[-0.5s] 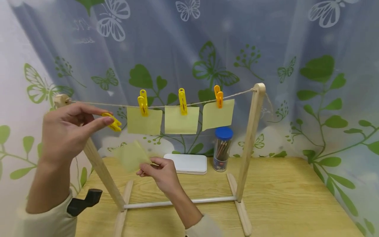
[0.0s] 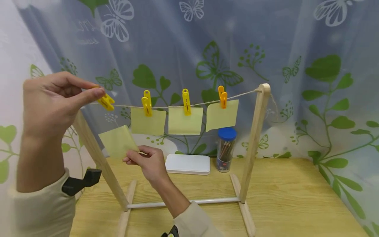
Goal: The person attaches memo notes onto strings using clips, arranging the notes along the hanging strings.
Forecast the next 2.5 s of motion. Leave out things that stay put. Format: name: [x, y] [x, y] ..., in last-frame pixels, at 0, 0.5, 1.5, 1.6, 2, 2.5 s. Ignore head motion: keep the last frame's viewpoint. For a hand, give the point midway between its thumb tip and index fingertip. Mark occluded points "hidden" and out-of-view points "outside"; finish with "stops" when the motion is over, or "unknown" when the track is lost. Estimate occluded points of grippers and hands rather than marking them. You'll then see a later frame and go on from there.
yellow memo note: [118, 142] [113, 132] [111, 127] [110, 127] [113, 126] [110, 125]
left hand: [105, 93] [107, 93] [111, 100] [110, 100] [113, 100] [116, 99]
right hand: [131, 151] [125, 143] [122, 138] [122, 138] [124, 139] [125, 138]

